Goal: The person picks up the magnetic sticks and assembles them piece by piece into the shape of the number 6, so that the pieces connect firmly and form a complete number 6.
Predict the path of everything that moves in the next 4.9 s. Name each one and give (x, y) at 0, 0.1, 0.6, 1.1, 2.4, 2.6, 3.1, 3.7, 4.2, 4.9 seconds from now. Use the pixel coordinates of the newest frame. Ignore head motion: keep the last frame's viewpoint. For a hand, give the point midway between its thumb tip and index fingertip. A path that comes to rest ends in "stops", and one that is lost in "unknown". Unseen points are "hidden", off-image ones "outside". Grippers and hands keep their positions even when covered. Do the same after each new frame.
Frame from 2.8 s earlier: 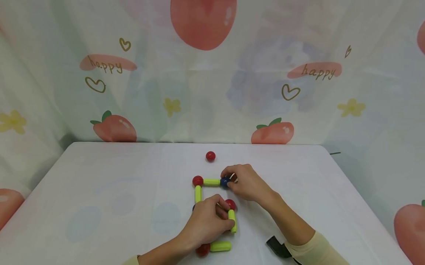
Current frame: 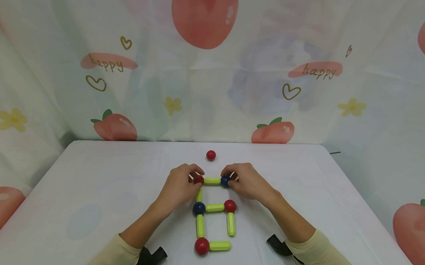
red magnetic ball: (211, 155) (211, 155) (211, 155) (211, 155) (216, 161) (217, 167) (222, 192) (227, 216) (232, 235) (236, 242)
right hand: (233, 180) (233, 180) (233, 180) (229, 170) (223, 161) (225, 168) (229, 193) (233, 217) (238, 235) (242, 242)

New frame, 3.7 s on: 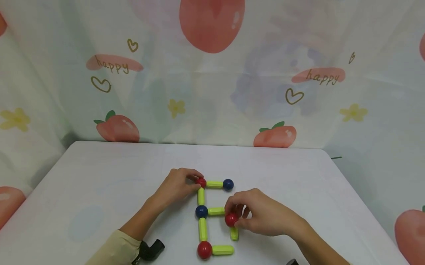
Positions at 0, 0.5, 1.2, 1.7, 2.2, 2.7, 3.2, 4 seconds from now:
red magnetic ball: (231, 219) (236, 238) (240, 246) stops
left hand: (209, 183) (209, 182) (209, 182) (209, 183) (209, 177) (215, 204) (217, 247) unknown
right hand: (237, 220) (242, 239) (246, 245) (245, 246) (243, 234) (242, 207) (238, 210) unknown

